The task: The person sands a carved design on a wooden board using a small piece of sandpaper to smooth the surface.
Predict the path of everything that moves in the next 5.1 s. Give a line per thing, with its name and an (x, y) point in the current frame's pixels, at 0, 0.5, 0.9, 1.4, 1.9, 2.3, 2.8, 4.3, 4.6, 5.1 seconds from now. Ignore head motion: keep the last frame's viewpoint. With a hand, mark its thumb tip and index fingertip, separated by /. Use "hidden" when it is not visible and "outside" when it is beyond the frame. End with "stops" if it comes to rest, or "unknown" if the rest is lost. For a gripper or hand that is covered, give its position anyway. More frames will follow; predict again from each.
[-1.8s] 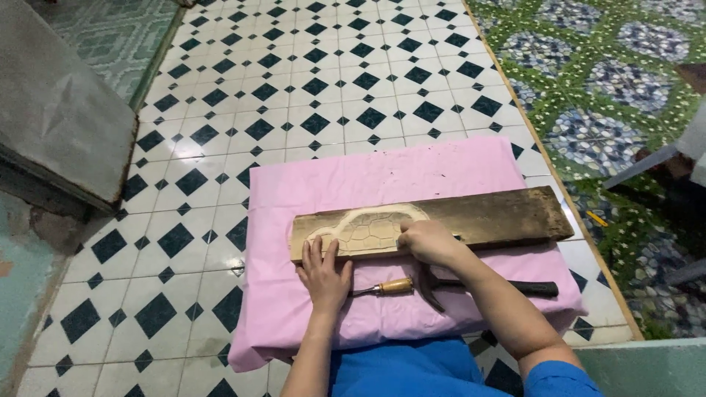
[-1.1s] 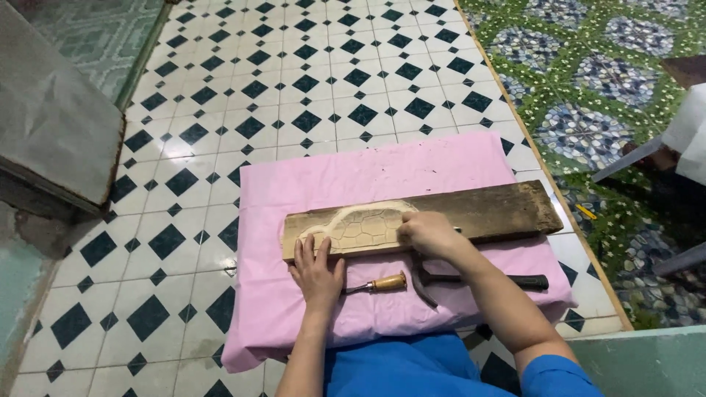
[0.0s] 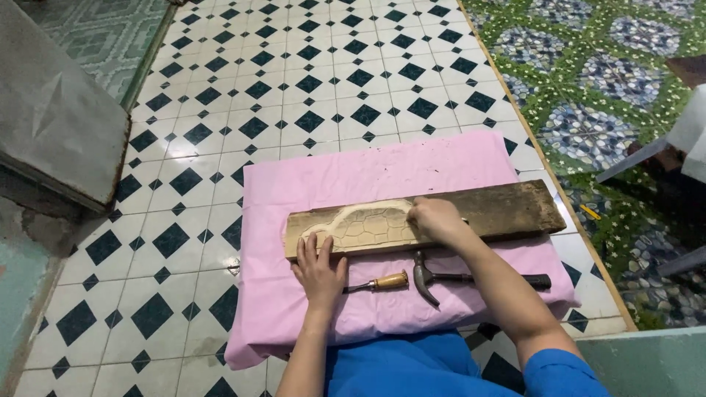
small dark folded sandpaper: (464, 221) (440, 212) (435, 214) (424, 210) (412, 208) (407, 211) (390, 215) (365, 224) (378, 222) (397, 227)
left hand: (347, 262)/(332, 240) (340, 251)/(334, 263) (335, 251)/(329, 251) (334, 252)/(329, 253) (333, 253)/(329, 254) (334, 252)/(329, 253) (331, 252)/(327, 252) (304, 258)/(294, 247) (303, 258)/(293, 246) (307, 256)/(302, 246)
right hand: (411, 221)/(416, 229) (391, 212)/(392, 213) (384, 214)/(388, 218) (377, 214)/(380, 217) (365, 209)/(369, 213) (362, 216)/(366, 219) (344, 219)/(347, 222) (318, 245)/(325, 245) (329, 245)/(341, 247) (342, 250)/(352, 246)

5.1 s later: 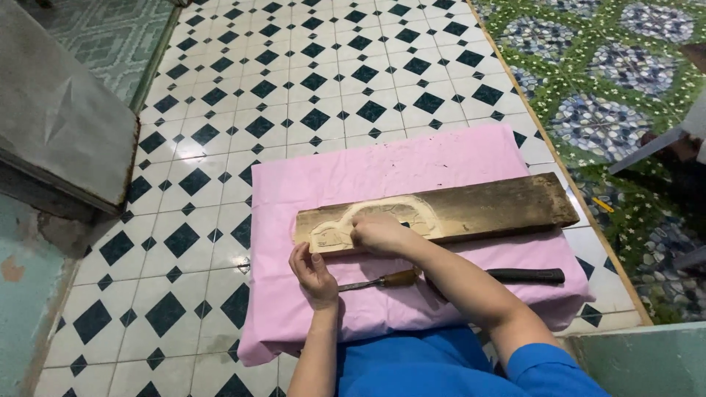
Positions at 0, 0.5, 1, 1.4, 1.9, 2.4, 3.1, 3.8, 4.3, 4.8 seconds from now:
small dark folded sandpaper: (405, 225) (412, 225) (423, 226) (421, 225) (419, 226) (414, 226) (426, 227) (437, 222) stops
left hand: (315, 254)/(311, 245) (324, 251)/(326, 248) (336, 251)/(331, 252) (330, 254)/(326, 251) (330, 253)/(327, 251) (330, 252)/(327, 251) (328, 253)/(326, 251) (330, 250)/(326, 252) stops
right hand: (350, 249)/(359, 244) (360, 243)/(369, 241) (372, 242)/(382, 243) (378, 245)/(376, 241) (371, 237)/(373, 241) (367, 238)/(370, 240) (377, 238)/(379, 242) (401, 234)/(402, 237) (395, 226)/(402, 229) (392, 230)/(401, 234)

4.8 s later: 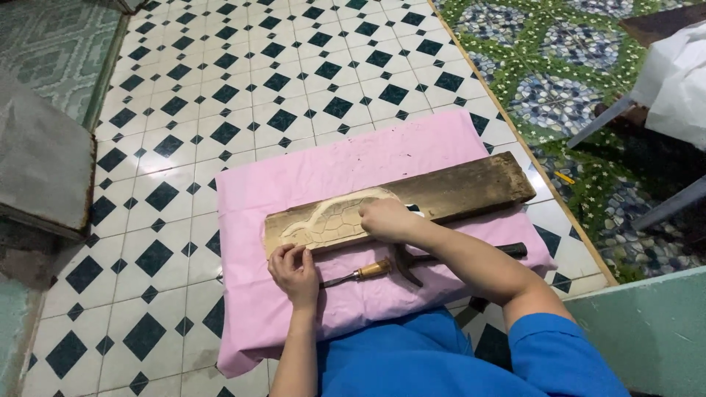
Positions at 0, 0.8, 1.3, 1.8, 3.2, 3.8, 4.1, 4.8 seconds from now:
small dark folded sandpaper: (414, 208) (401, 209) (394, 202) (400, 203) (391, 211) (377, 216) (391, 212) (379, 205)
right hand: (366, 223)/(376, 226) (355, 227)/(363, 227) (349, 218)/(354, 218) (352, 226)/(362, 224) (337, 240)/(349, 237) (324, 247)/(337, 241) (343, 241)/(354, 236) (335, 231)/(339, 228)

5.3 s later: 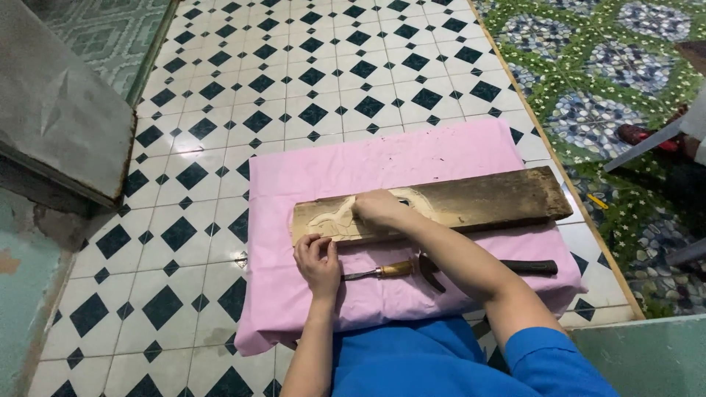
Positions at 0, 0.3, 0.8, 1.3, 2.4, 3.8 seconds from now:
small dark folded sandpaper: (404, 202) (403, 200) hidden hidden (410, 185) (402, 186)
right hand: (359, 215)/(363, 218) (357, 216)/(363, 214) (373, 210)/(372, 210) (374, 211)/(372, 209) (368, 201)/(370, 201) (363, 204)/(366, 205)

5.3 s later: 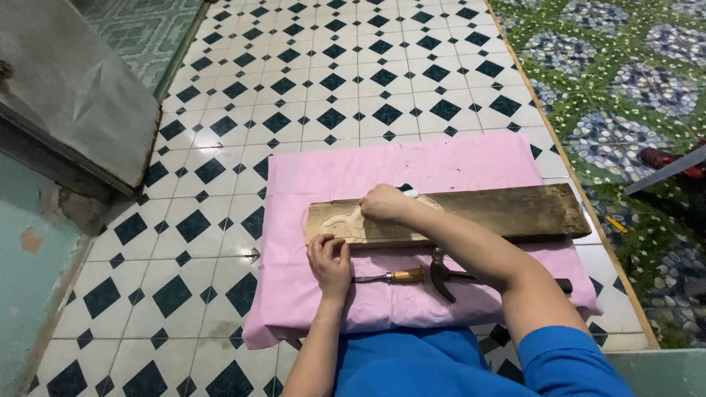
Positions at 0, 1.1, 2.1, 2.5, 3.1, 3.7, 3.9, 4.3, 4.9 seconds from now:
small dark folded sandpaper: (406, 190) (403, 192) (400, 205) (393, 203) (394, 203) (411, 196) (419, 197) (416, 209) (403, 210)
right hand: (366, 210)/(375, 212) (360, 217)/(369, 219) (358, 228)/(364, 227) (357, 227)/(362, 227) (357, 225)/(364, 227) (370, 216)/(378, 218) (375, 214)/(382, 213) (372, 218)/(379, 220) (360, 225)/(367, 229)

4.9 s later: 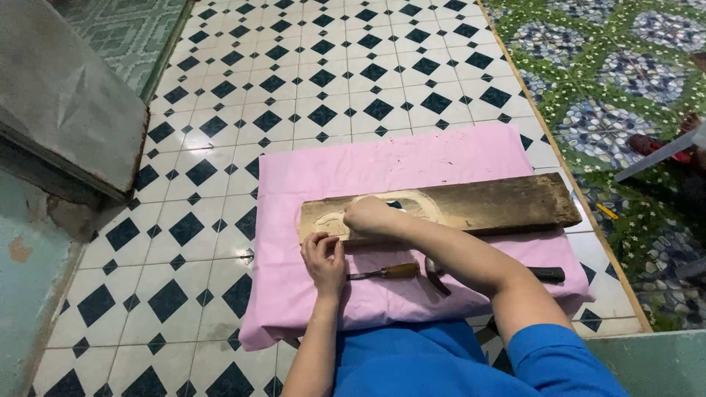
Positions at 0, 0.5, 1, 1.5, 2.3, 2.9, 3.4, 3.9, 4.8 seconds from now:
small dark folded sandpaper: (395, 205) (383, 202) (386, 207) (406, 214) (444, 211) (459, 209) (479, 207) (369, 214) (371, 203)
left hand: (343, 241)/(338, 242) (342, 241)/(338, 241) (343, 241)/(338, 242) (343, 241)/(338, 242) (341, 240)/(336, 242) (341, 240)/(337, 241) (339, 240)/(334, 240) (372, 235)/(363, 221) (375, 212)/(377, 199)
right hand: (353, 222)/(360, 225) (343, 224)/(350, 224) (343, 235)/(354, 231) (357, 244)/(371, 238) (390, 234)/(402, 232) (401, 223)/(408, 224) (428, 217)/(426, 215) (365, 226)/(362, 210) (366, 280)/(363, 267)

